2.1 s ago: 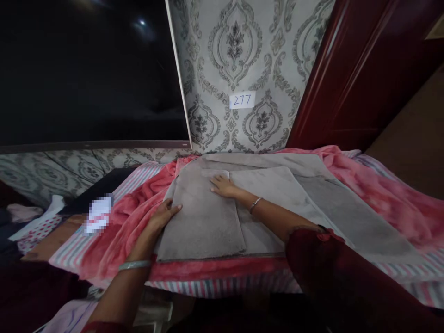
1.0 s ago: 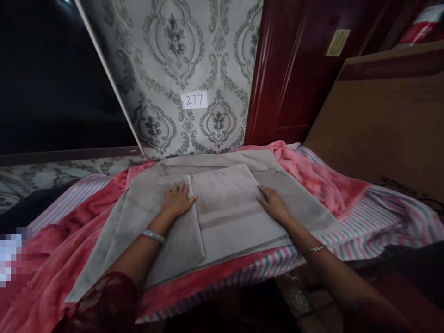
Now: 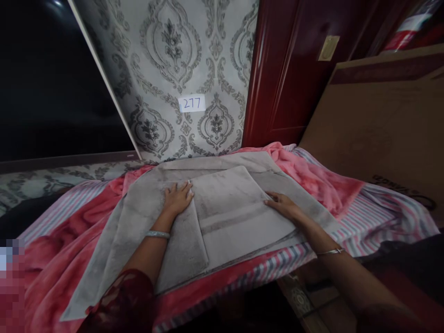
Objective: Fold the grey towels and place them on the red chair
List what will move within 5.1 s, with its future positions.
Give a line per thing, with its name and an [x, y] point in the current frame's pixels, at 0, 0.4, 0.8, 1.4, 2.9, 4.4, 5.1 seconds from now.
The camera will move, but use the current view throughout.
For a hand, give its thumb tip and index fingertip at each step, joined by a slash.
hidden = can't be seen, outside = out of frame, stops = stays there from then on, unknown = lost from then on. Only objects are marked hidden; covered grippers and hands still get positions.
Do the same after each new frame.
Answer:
light grey plush towel: [205, 220] [200, 220] [173, 229] [175, 228] [176, 229] [172, 228] [171, 229]
left hand: [192, 193]/[191, 184] [191, 184]/[191, 185] [171, 192]/[173, 193] [151, 204]/[152, 196] [149, 197]/[148, 184] [141, 217]/[136, 202] [137, 239]/[132, 218]
right hand: [264, 201]/[259, 194] [243, 186]/[235, 179] [159, 231]/[151, 220] [228, 194]/[225, 191] [225, 199]/[221, 195] stops

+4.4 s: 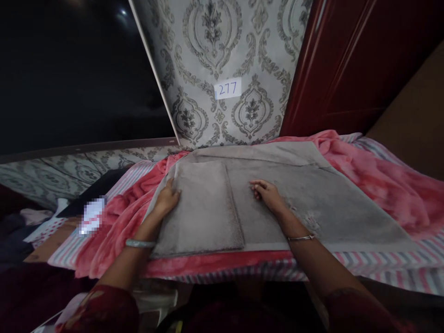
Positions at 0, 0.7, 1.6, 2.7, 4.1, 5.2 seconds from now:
left hand: [178, 192]/[174, 179] [175, 207]/[171, 191] [193, 209]/[192, 193] [198, 180]/[194, 171] [180, 197]/[176, 187] [182, 236]/[179, 230]
right hand: [253, 186]/[249, 184] [253, 188]/[249, 185] [216, 207]/[213, 189] [198, 222]/[194, 203] [218, 204]/[211, 197] [227, 196]/[226, 182]

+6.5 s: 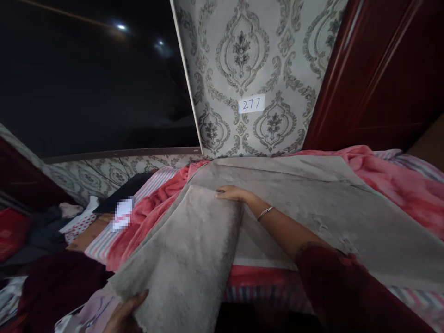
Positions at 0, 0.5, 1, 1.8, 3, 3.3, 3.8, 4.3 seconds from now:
light grey plush towel: [184, 259] [187, 241] [258, 211] [259, 215] [257, 205] stops
right hand: [214, 197]/[213, 194] [223, 197]/[221, 196] [313, 193]/[303, 193] [308, 206]/[300, 193] [275, 198]/[272, 186] [275, 196]/[272, 186] [275, 196]/[272, 185] [277, 184]/[277, 175]

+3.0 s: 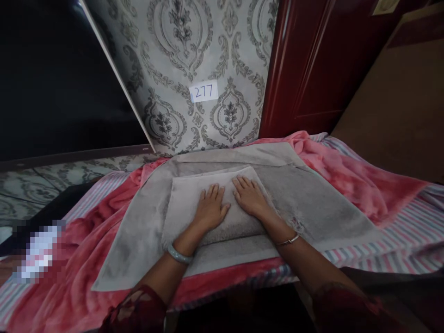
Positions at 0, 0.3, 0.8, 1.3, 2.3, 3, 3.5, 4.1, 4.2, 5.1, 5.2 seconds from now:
left hand: [227, 205]/[223, 189] [228, 204]/[223, 189] [197, 194]/[192, 185] [189, 192]/[183, 184] [224, 186]/[225, 176] [226, 185]/[223, 176] [188, 190]/[186, 181] [233, 238]/[234, 212] [232, 237]/[234, 212] [225, 236]/[223, 212] [214, 236]/[211, 212]
right hand: [235, 193]/[233, 182] [234, 192]/[232, 181] [235, 192]/[233, 181] [236, 179]/[236, 169] [237, 181]/[237, 173] [238, 181]/[237, 173] [239, 181]/[237, 174] [239, 182]/[238, 173] [239, 182]/[237, 174] [241, 211]/[237, 196] [241, 211]/[237, 197]

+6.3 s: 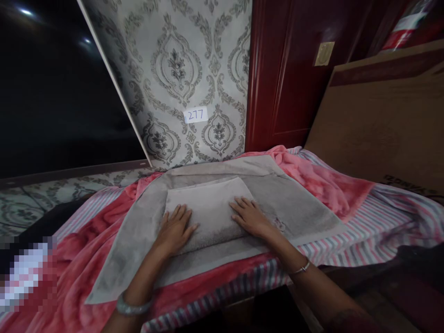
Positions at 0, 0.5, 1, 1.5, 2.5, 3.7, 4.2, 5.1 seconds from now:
left hand: [192, 224]/[191, 211] [191, 212]/[188, 201] [187, 211]/[185, 202] [198, 206]/[199, 196] [185, 202]/[179, 195] [222, 233]/[220, 213] [171, 232]/[172, 217] [176, 223]/[175, 215]
right hand: [232, 215]/[228, 204] [222, 203]/[222, 192] [200, 204]/[198, 194] [201, 204]/[199, 194] [224, 192]/[223, 185] [235, 212]/[233, 200] [235, 212]/[232, 201] [227, 195]/[228, 187]

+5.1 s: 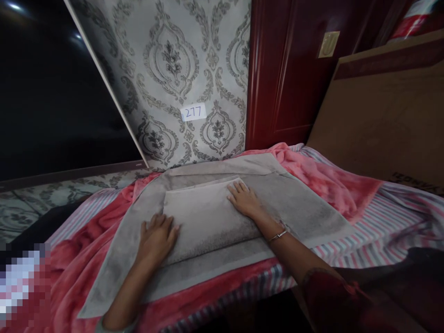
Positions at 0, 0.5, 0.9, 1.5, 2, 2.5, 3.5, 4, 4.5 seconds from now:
left hand: [175, 227]/[174, 218] [196, 199]/[194, 191] [196, 199]/[194, 191] [196, 200]/[194, 192] [204, 193]/[205, 187] [193, 193]/[191, 187] [177, 195]/[174, 190] [180, 198]/[175, 190] [200, 221]/[198, 206]
right hand: [228, 196]/[228, 187] [228, 196]/[228, 187] [221, 195]/[221, 187] [211, 195]/[210, 186] [211, 194]/[212, 184] [211, 194]/[211, 185] [209, 216]/[205, 202] [210, 215]/[206, 202] [216, 215]/[211, 203]

